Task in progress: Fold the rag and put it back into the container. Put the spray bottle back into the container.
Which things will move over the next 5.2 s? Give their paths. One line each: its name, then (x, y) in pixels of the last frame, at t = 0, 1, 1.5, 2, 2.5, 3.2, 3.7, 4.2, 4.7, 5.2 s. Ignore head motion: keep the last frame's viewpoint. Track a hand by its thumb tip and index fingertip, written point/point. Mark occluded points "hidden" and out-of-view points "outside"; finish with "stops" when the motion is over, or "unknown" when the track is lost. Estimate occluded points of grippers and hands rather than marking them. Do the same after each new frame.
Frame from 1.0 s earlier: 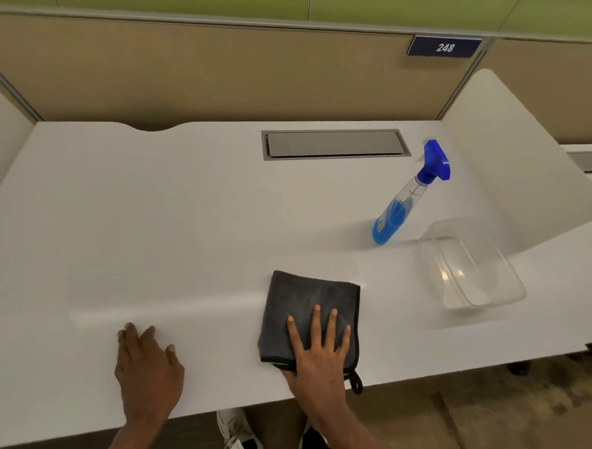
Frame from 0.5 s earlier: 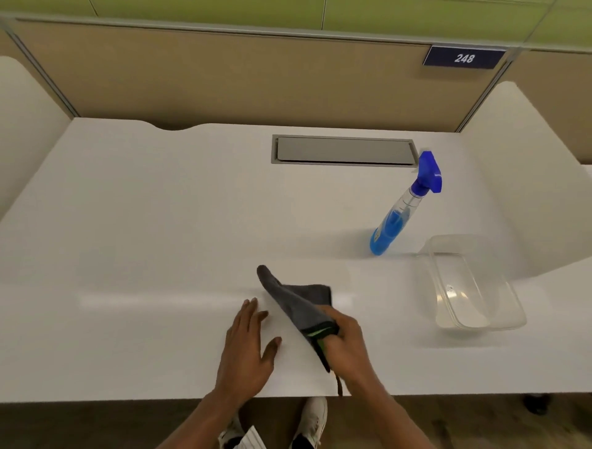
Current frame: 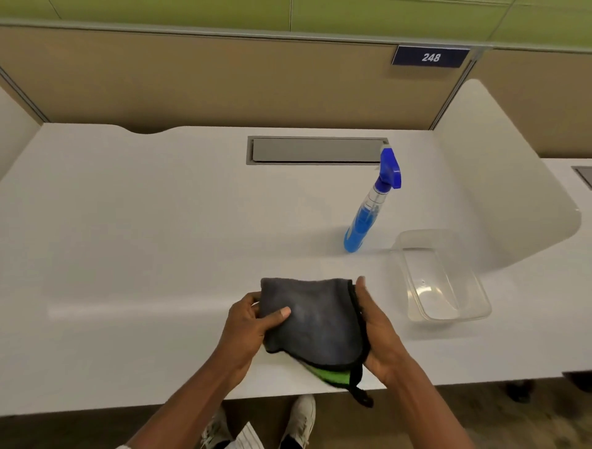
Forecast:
gray and green rag: (313, 326) (319, 327) (388, 312) (458, 296) (454, 299) (456, 282) (440, 288) (439, 294) (434, 303) (434, 295)
left hand: (293, 306)/(274, 292) (278, 328)/(273, 310) (363, 314)/(336, 288) (446, 293)/(414, 274) (448, 293)/(422, 278) (448, 271)/(420, 258) (439, 287)/(421, 273) (431, 296)/(423, 276) (421, 280)/(403, 277) (378, 327)/(356, 279)
right hand: (350, 283)/(330, 295) (350, 343)/(362, 318) (429, 300)/(446, 287) (492, 285)/(518, 274) (475, 282)/(496, 276) (483, 264)/(498, 258) (460, 274)/(473, 268) (471, 298)/(466, 300) (405, 233)/(414, 225) (364, 207)/(379, 188)

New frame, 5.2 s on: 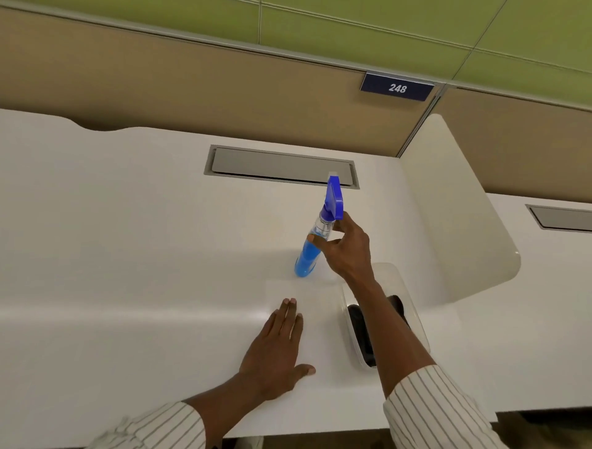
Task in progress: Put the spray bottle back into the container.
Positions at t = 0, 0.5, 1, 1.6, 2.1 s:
blue spray bottle: (320, 230) (367, 209) (405, 251) (388, 264) (386, 268)
left hand: (316, 362)/(300, 308) (310, 366)/(299, 310) (311, 364)/(298, 310) (312, 364)/(300, 311) (299, 355)/(294, 314)
right hand: (311, 233)/(330, 214) (355, 209)/(383, 199) (393, 248)/(421, 245) (376, 261)/(402, 255) (371, 278)/(410, 270)

